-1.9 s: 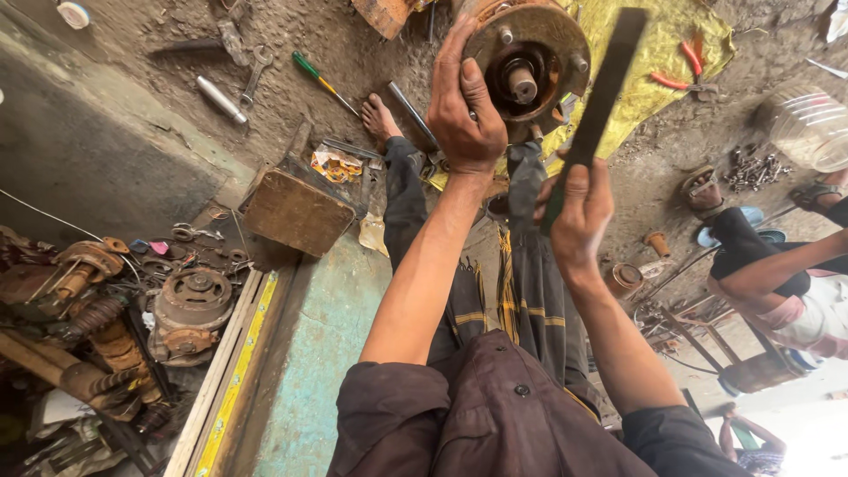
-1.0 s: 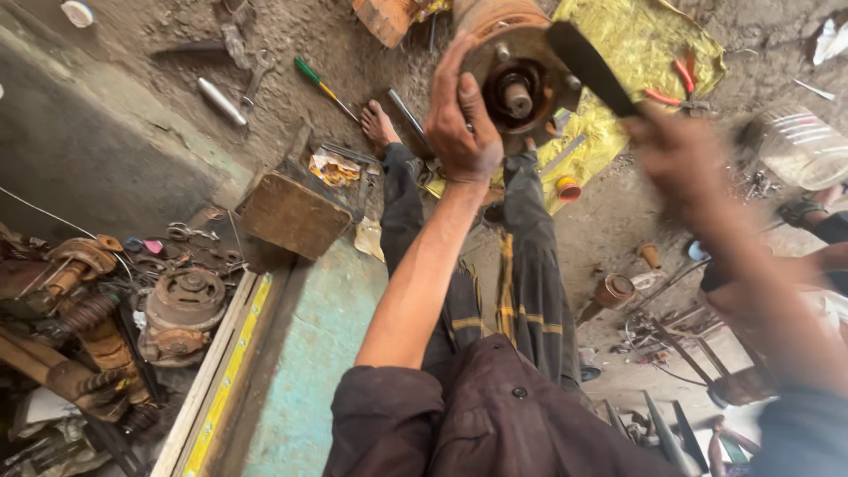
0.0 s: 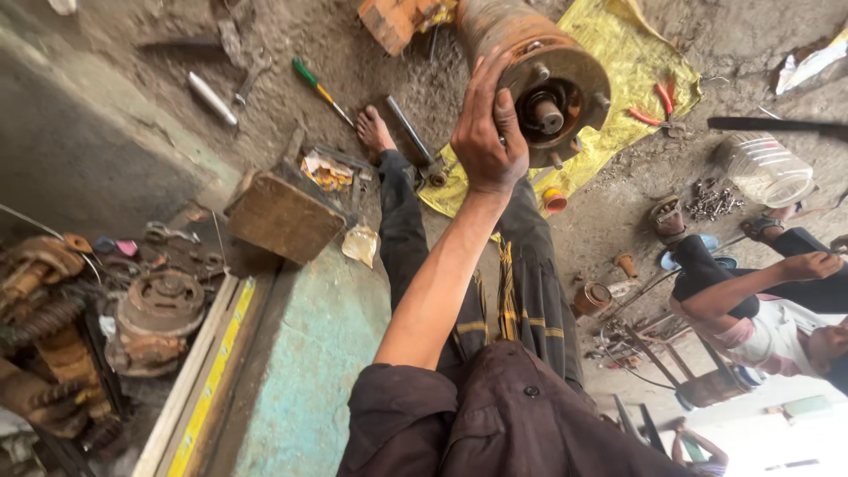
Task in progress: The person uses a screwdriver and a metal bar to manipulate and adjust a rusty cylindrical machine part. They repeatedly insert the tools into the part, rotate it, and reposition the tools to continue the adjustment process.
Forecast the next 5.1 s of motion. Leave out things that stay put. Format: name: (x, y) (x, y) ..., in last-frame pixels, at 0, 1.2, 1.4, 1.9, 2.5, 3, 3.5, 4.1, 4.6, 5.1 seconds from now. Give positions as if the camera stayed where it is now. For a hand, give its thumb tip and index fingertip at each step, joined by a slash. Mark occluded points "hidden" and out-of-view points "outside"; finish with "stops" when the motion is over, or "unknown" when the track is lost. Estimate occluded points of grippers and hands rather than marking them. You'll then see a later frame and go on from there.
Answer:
rusty cylindrical machine part with flange: (541, 95) (561, 91) (564, 94) (568, 89) (563, 95) (547, 96) (552, 88) (559, 82) (530, 88) (539, 78)
flat dark metal bar: (788, 126) (589, 171) (586, 165) (584, 169) (600, 169) (608, 162) (629, 145) (656, 74) (690, 57) outside
left hand: (503, 97)/(506, 59) (554, 57)/(542, 40) (559, 56)/(548, 36) (564, 52)/(551, 36) (557, 58)/(544, 40) (540, 54)/(529, 36) (546, 48)/(530, 29) (554, 37)/(543, 25) (475, 100)/(478, 78) (478, 73)/(490, 74)
right hand: (735, 118)/(745, 92) (584, 228)/(601, 189) (575, 227)/(595, 188) (569, 229)/(594, 185) (580, 228)/(603, 184) (602, 211)/(616, 167) (628, 192)/(635, 142) (704, 122)/(678, 90) (748, 84)/(698, 65) outside

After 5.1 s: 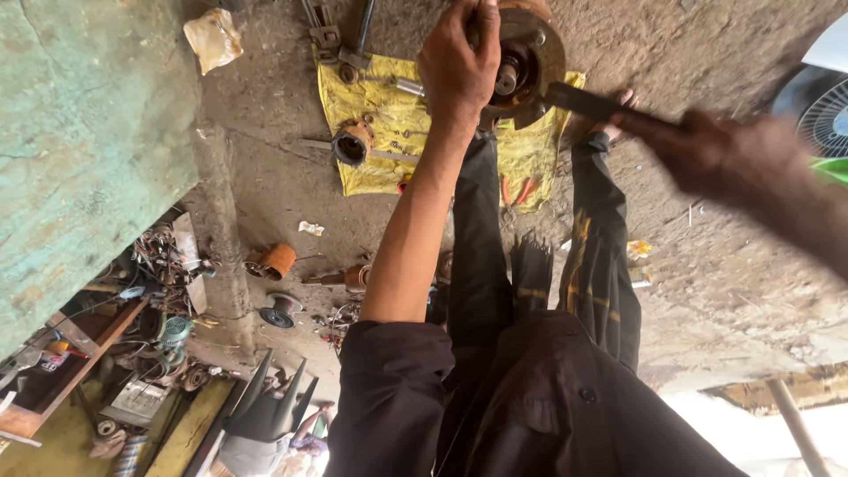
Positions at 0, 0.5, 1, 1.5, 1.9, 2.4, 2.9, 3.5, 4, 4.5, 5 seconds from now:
rusty cylindrical machine part with flange: (511, 64) (525, 67) (532, 61) (532, 67) (525, 70) (516, 75) (513, 69) (508, 70) (511, 75) stops
flat dark metal bar: (623, 118) (647, 64) (666, 58) (671, 60) (652, 113) (609, 141) (566, 174) (517, 197) (531, 195) (543, 196) (556, 154)
left hand: (489, 3)/(489, 20) (505, 10)/(499, 16) (511, 1)/(508, 18) (508, 2)/(505, 22) (501, 10)/(503, 27) (494, 11)/(496, 20) (482, 14)/(488, 16) (473, 12)/(484, 14) (476, 16)/(486, 13) (489, 19)/(498, 17) (490, 15)/(496, 19)
right hand: (665, 156)/(630, 126) (706, 85)/(657, 84) (732, 72)/(672, 84) (722, 82)/(658, 88) (675, 136)/(638, 110) (622, 173)/(602, 143) (553, 214)/(564, 175) (498, 222)/(522, 189) (504, 223)/(535, 188) (516, 229)/(546, 195) (532, 203)/(556, 165)

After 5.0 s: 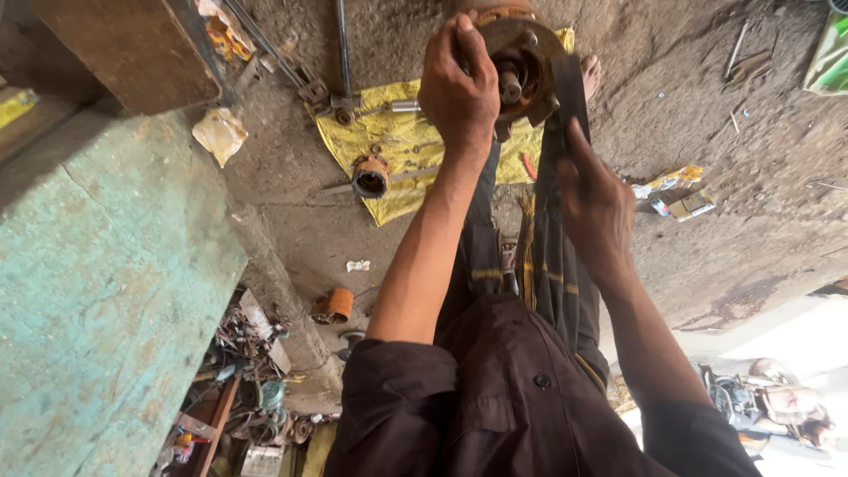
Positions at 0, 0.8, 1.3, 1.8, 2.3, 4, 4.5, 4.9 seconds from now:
rusty cylindrical machine part with flange: (509, 69) (512, 61) (517, 52) (526, 45) (526, 40) (536, 48) stops
flat dark metal bar: (574, 126) (579, 81) (627, 111) (578, 73) (588, 70) (595, 60) (597, 59) (589, 55)
left hand: (464, 24)/(469, 23) (471, 17)/(476, 27) (475, 10)/(464, 17) (486, 4)/(467, 18) (490, 1)/(478, 19) (503, 4)/(486, 22) stops
right hand: (566, 181)/(578, 137) (587, 133)/(587, 91) (640, 149)/(622, 114) (609, 126)/(590, 91) (607, 106)/(590, 74) (623, 94)/(608, 62) (624, 90)/(609, 62) (618, 90)/(597, 61)

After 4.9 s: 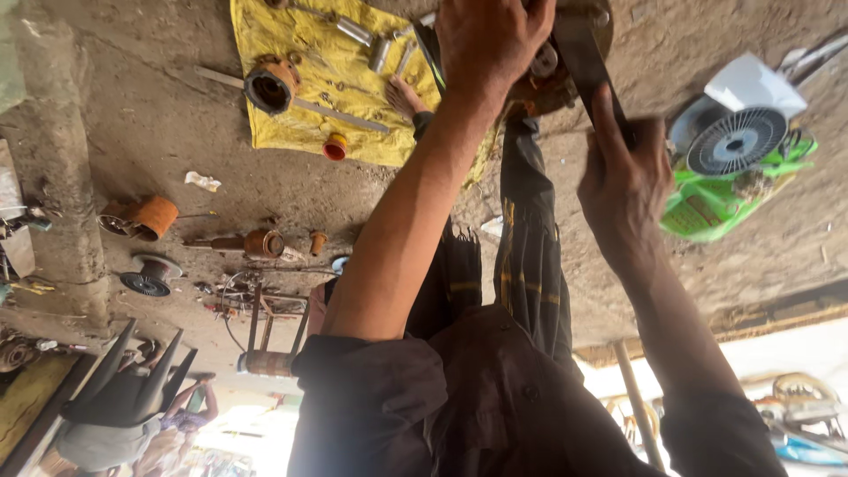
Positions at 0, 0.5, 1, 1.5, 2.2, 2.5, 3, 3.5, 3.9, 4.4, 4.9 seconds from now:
rusty cylindrical machine part with flange: (550, 48) (548, 51) (542, 47) (541, 41) (536, 46) (532, 50) (535, 49) (533, 50) (533, 52) (533, 54) (544, 45)
flat dark metal bar: (596, 87) (595, 97) (589, 101) (660, 233) (579, 136) (570, 128) (579, 137) (587, 122) (580, 134) (580, 128) (613, 119)
right hand: (597, 136)/(605, 97) (593, 144)/(599, 109) (590, 134)/(593, 97) (646, 202)/(657, 155) (572, 205)/(591, 164) (563, 197)/(579, 160) (571, 193)/(578, 153) (587, 191)/(596, 152) (576, 190)/(585, 150) (583, 182)/(590, 147) (630, 174)/(634, 134)

